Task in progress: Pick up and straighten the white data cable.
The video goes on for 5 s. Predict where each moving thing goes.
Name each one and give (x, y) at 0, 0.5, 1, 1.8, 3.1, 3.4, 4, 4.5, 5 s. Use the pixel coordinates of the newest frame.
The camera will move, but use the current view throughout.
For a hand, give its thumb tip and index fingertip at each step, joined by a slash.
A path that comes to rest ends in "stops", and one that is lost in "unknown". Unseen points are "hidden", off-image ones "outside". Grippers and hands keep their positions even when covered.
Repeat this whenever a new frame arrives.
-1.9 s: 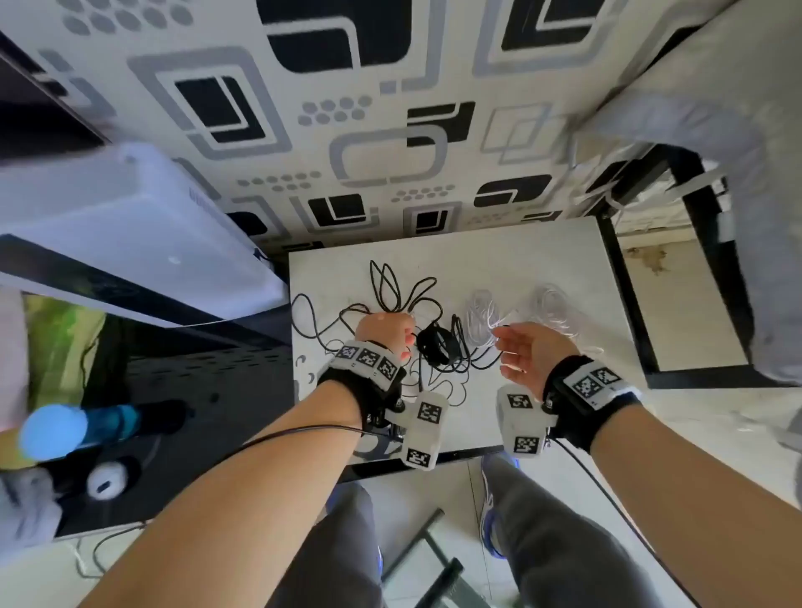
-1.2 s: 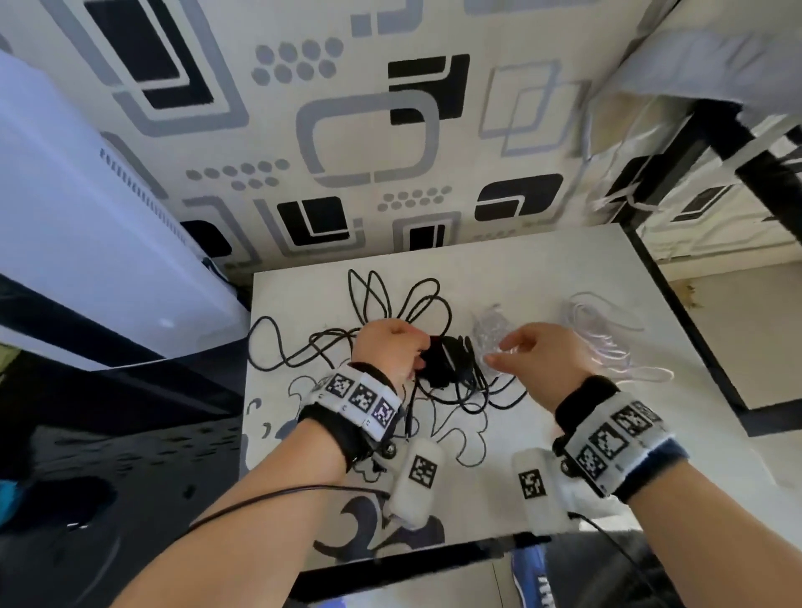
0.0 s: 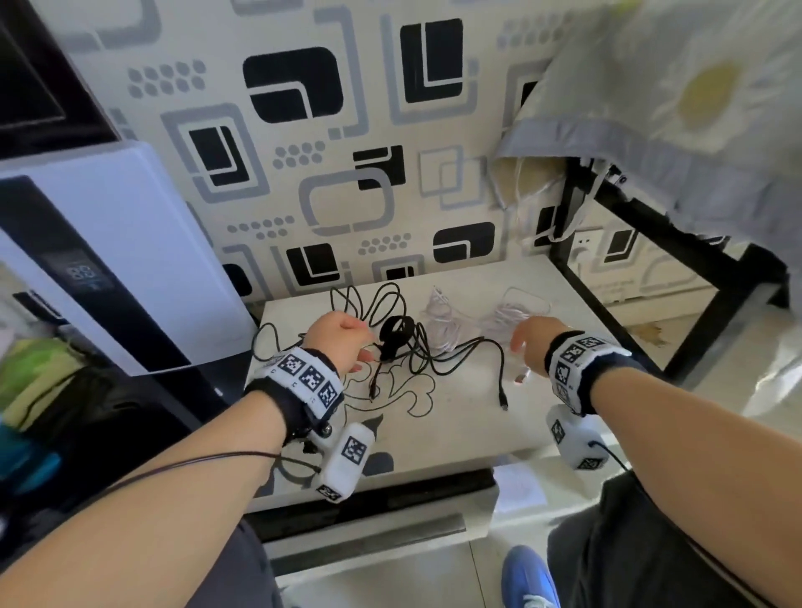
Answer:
white data cable: (511, 318) (499, 320) (424, 304) (422, 339) (396, 356) (400, 356) (382, 338) (369, 328) (406, 316)
left hand: (368, 331)/(368, 328) (354, 300)/(358, 299) (414, 294)/(415, 257) (337, 274)/(343, 290) (335, 269)/(351, 273) (341, 272)/(356, 276) (362, 278)/(353, 298) (333, 259)/(346, 281) (402, 309)/(383, 342)
right hand: (519, 351)/(504, 332) (487, 285)/(488, 276) (426, 155)/(419, 158) (541, 187)/(552, 183) (365, 273)/(363, 301) (379, 277)/(377, 302) (461, 195)/(468, 212) (478, 211)/(470, 225) (442, 215)/(409, 225)

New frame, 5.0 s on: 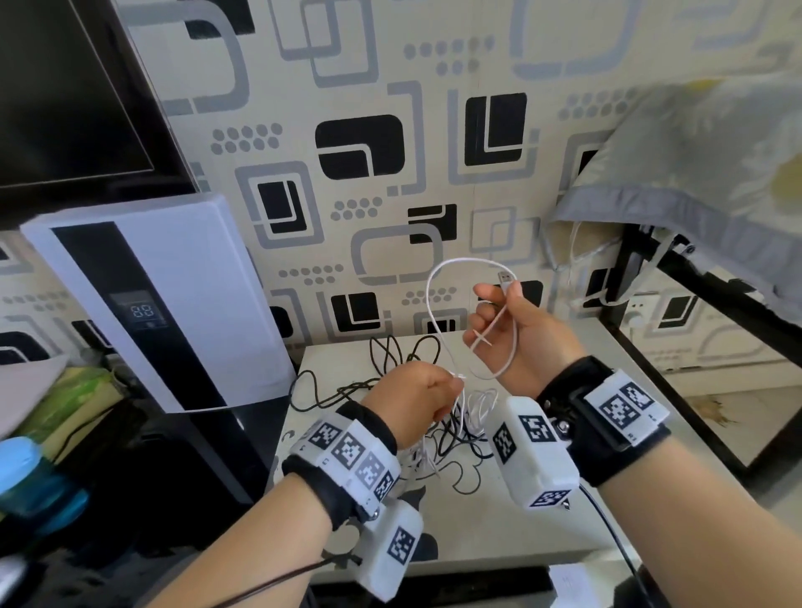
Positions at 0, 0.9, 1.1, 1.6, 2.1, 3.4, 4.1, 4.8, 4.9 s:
white data cable: (461, 382) (458, 385) (453, 385) (421, 408) (411, 412) (410, 415) (431, 432) (417, 404) (410, 403)
left hand: (460, 377)/(441, 413) (456, 410)/(433, 447) (449, 398)/(433, 439) (406, 342)/(425, 314) (386, 318)/(384, 333) (386, 327)/(412, 324) (450, 382)/(475, 353) (399, 340)/(406, 364) (388, 334)/(400, 352)
right hand: (508, 281)/(475, 292) (549, 262)/(532, 281) (547, 262)/(529, 282) (451, 317)/(436, 329) (433, 337)/(409, 354) (427, 365)/(426, 414) (508, 301)/(491, 297) (588, 270)/(614, 292) (585, 262)/(600, 285)

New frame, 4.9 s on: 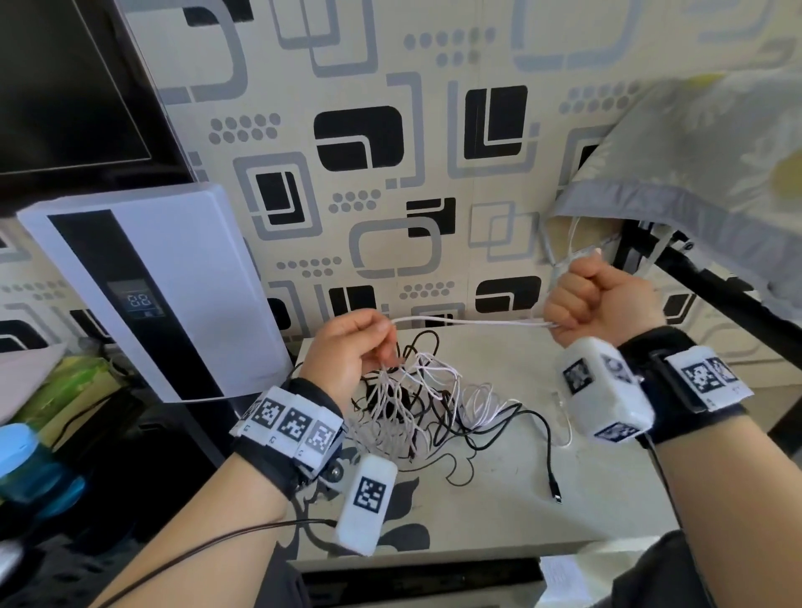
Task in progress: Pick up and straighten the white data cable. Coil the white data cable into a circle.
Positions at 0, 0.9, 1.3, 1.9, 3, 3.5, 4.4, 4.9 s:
white data cable: (403, 395) (401, 426) (445, 411) (439, 407) (426, 419) (438, 421) (411, 383) (404, 369)
left hand: (383, 325)/(395, 343) (420, 351)/(445, 334) (424, 384)/(440, 378) (395, 327)/(393, 343) (406, 335)/(429, 320) (430, 382)/(457, 356) (373, 316)/(385, 329) (243, 301)/(259, 309)
right hand: (582, 257)/(596, 279) (446, 333)/(428, 366) (548, 274)/(562, 289) (572, 267)/(588, 281) (423, 385)/(425, 411) (468, 295)/(451, 306) (611, 243)/(621, 271) (588, 269)/(591, 293)

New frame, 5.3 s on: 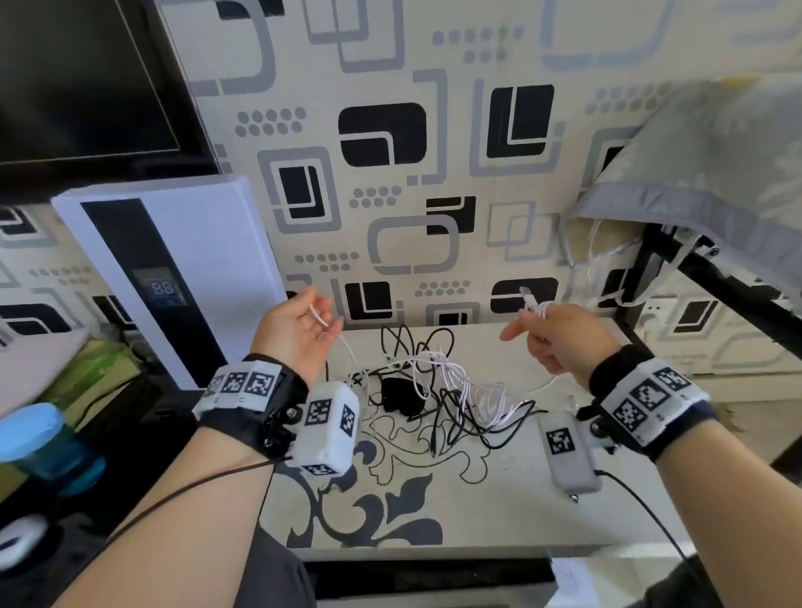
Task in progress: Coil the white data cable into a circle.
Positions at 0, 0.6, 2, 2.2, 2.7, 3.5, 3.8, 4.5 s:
white data cable: (432, 370) (481, 367) (461, 380) (453, 378) (461, 399) (420, 365) (425, 384) (419, 401)
left hand: (320, 290)/(323, 295) (483, 382)/(484, 391) (435, 372)/(458, 349) (447, 379)/(468, 347) (434, 393)/(449, 366) (387, 324)/(382, 317) (380, 331)/(386, 334) (409, 316)/(434, 329)
right hand: (522, 308)/(505, 336) (541, 255)/(531, 272) (466, 355)/(469, 375) (483, 322)/(464, 330) (521, 273)/(504, 289) (553, 265)/(564, 296) (568, 262)/(571, 292) (477, 365)/(449, 366)

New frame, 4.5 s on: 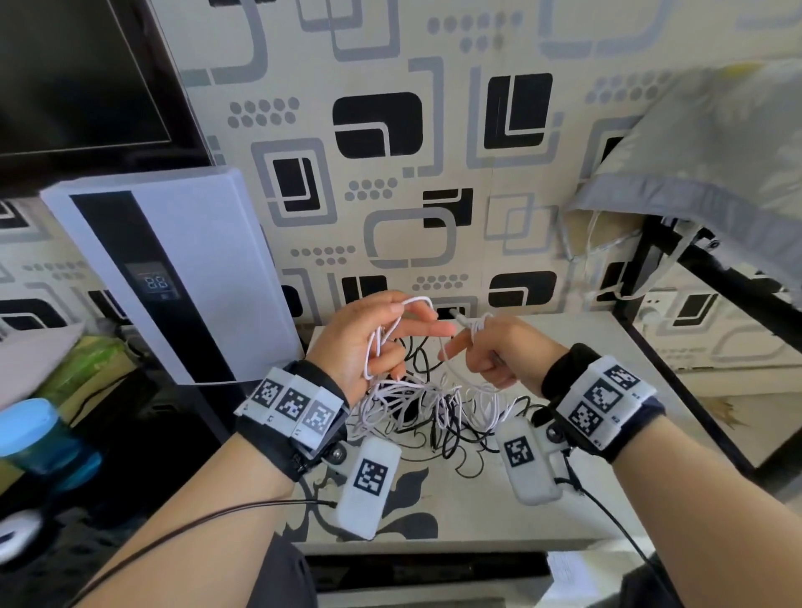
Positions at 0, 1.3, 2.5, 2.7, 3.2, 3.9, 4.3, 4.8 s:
white data cable: (414, 395) (408, 391) (466, 383) (444, 385) (427, 389) (426, 380) (438, 378) (447, 397)
left hand: (403, 310)/(429, 322) (396, 340)/(434, 308) (438, 379)/(463, 385) (433, 363)/(457, 365) (411, 333)/(434, 336) (419, 326)/(420, 342) (410, 338)/(407, 357) (412, 341)/(417, 357)
right hand: (472, 359)/(444, 360) (458, 343)/(491, 365) (638, 242)/(610, 233) (583, 259)/(543, 261) (461, 338)/(460, 373) (463, 301)/(504, 339) (658, 221)/(664, 275) (644, 254)/(645, 266)

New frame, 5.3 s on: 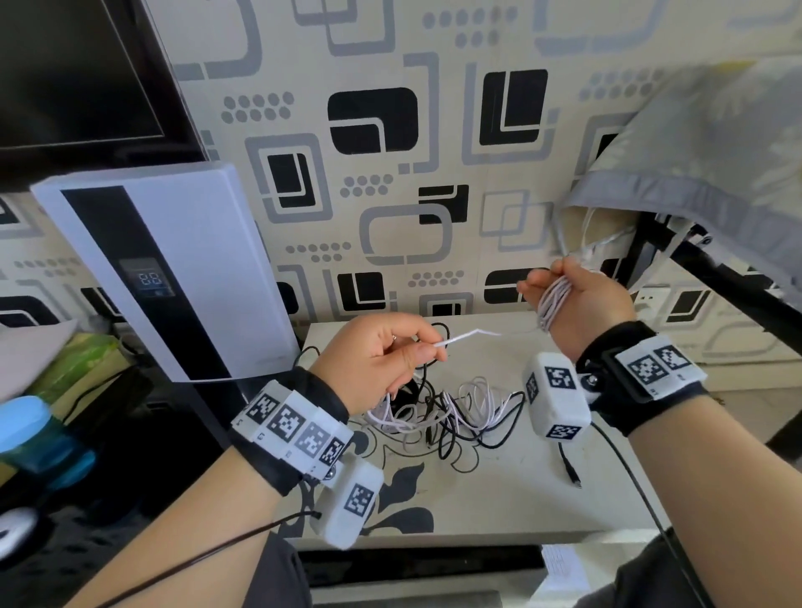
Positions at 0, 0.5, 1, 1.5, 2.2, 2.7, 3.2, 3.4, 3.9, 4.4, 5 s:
white data cable: (432, 395) (454, 385) (429, 385) (502, 320) (527, 307) (527, 329) (462, 373) (449, 374) (461, 372) (567, 281) (580, 288)
left hand: (426, 344)/(439, 357) (388, 312)/(403, 326) (372, 299)/(386, 311) (414, 330)/(398, 353) (425, 359)/(440, 373) (451, 370)/(468, 381) (423, 348)/(454, 326) (410, 334)/(438, 306) (390, 331)/(409, 331) (400, 347)/(409, 355) (413, 355)/(407, 361)
right hand: (562, 261)/(555, 270) (441, 331)/(452, 386) (421, 362)/(460, 388) (527, 252)/(536, 280) (628, 243)/(613, 258) (551, 269)/(541, 283) (457, 327)/(455, 356) (438, 328)/(445, 374) (463, 312)/(496, 344) (624, 236)/(627, 267) (672, 245)/(665, 265)

